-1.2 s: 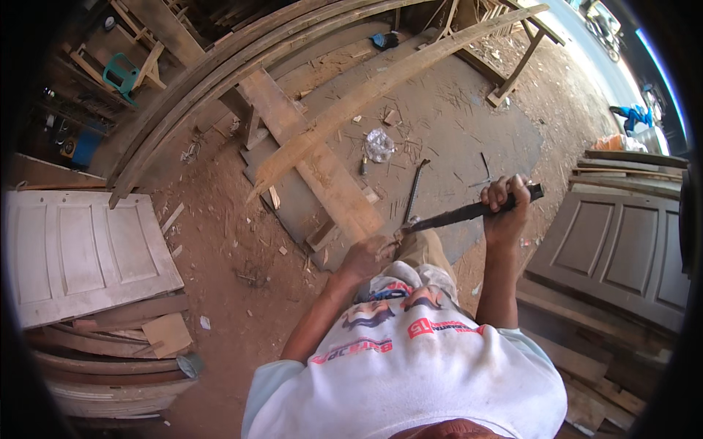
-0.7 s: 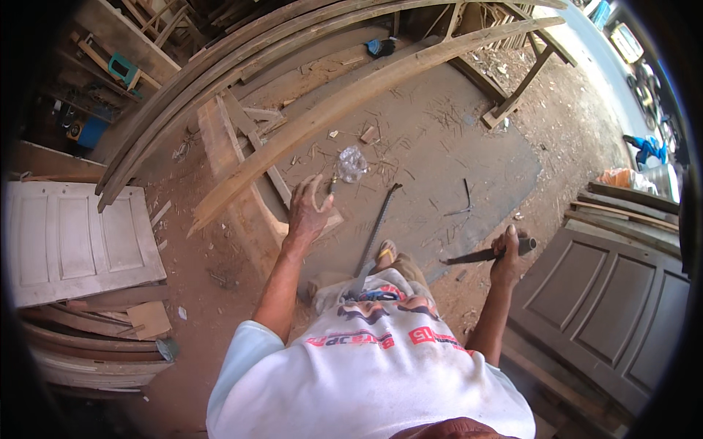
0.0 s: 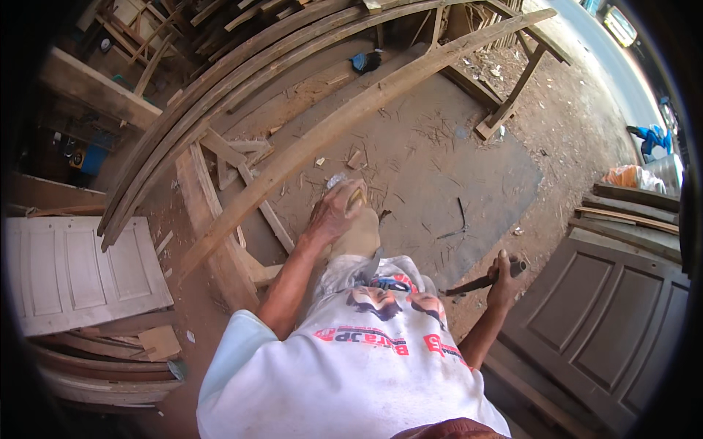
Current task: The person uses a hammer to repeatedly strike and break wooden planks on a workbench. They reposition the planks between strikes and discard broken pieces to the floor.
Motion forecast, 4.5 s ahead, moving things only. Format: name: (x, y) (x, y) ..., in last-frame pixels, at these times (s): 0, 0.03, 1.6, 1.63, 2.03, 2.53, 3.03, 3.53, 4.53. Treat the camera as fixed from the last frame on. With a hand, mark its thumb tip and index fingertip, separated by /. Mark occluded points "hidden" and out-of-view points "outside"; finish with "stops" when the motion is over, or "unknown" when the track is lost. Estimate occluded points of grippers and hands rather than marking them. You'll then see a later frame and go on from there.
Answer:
black-handled claw hammer: (479, 283) (477, 276) (506, 158) (503, 157) (450, 105) (212, 159) (169, 224) (159, 230) (232, 156)
short pale wooden block: (372, 4) (372, 4) (405, 4) (409, 7) (345, 123) (230, 282) (212, 285) (215, 290) (222, 299)
long wooden plank: (351, 112) (351, 112) (351, 112) (351, 112) (351, 112) (351, 112) (351, 112) (247, 194) (267, 163)
left hand: (357, 205)/(358, 183) (360, 192)/(362, 169) (394, 31)/(392, 36) (401, 40)/(397, 45) (354, 156)/(345, 163) (244, 294)/(249, 302) (218, 282)/(206, 293) (189, 256)/(191, 285) (226, 210)/(214, 210)
right hand: (504, 250)/(502, 263) (501, 244)/(499, 257) (494, 147)/(503, 157) (490, 145)/(500, 156) (438, 91)/(448, 96) (203, 103)/(210, 109) (127, 223)/(138, 216) (141, 231)/(147, 226) (229, 89)/(240, 96)

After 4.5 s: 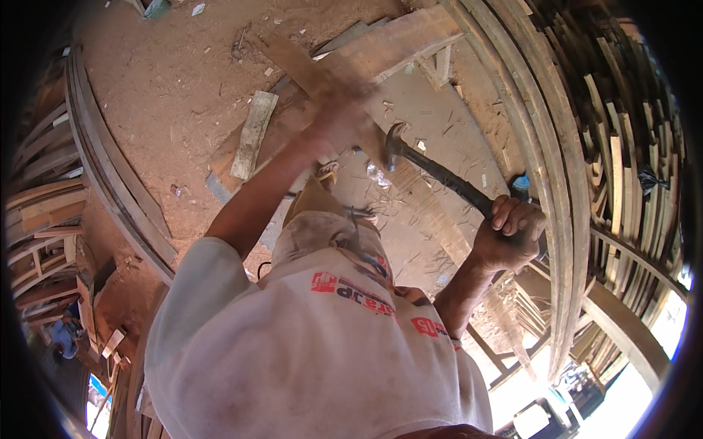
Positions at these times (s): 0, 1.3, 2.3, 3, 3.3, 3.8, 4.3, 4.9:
black-handled claw hammer: (450, 181) (442, 182) (297, 77) (252, 86) (307, 136) (331, 169) (283, 90) (345, 111)
long wooden plank: (433, 213) (433, 213) (393, 165) (397, 179) (352, 124) (405, 178) (408, 168) (396, 171)
left hand: (367, 108)/(367, 85) (402, 125)/(403, 114) (284, 30)/(270, 38) (279, 31)/(270, 39) (281, 30)/(274, 36) (280, 28)/(269, 36) (287, 39)/(273, 35) (290, 32)/(278, 39)
right hand: (538, 228)/(523, 228) (543, 231)/(525, 232) (277, 20)/(311, 30) (226, 112)/(251, 100) (307, 237)/(280, 205) (306, 251)/(306, 246) (283, 16)/(310, 33) (413, 66)/(423, 100)

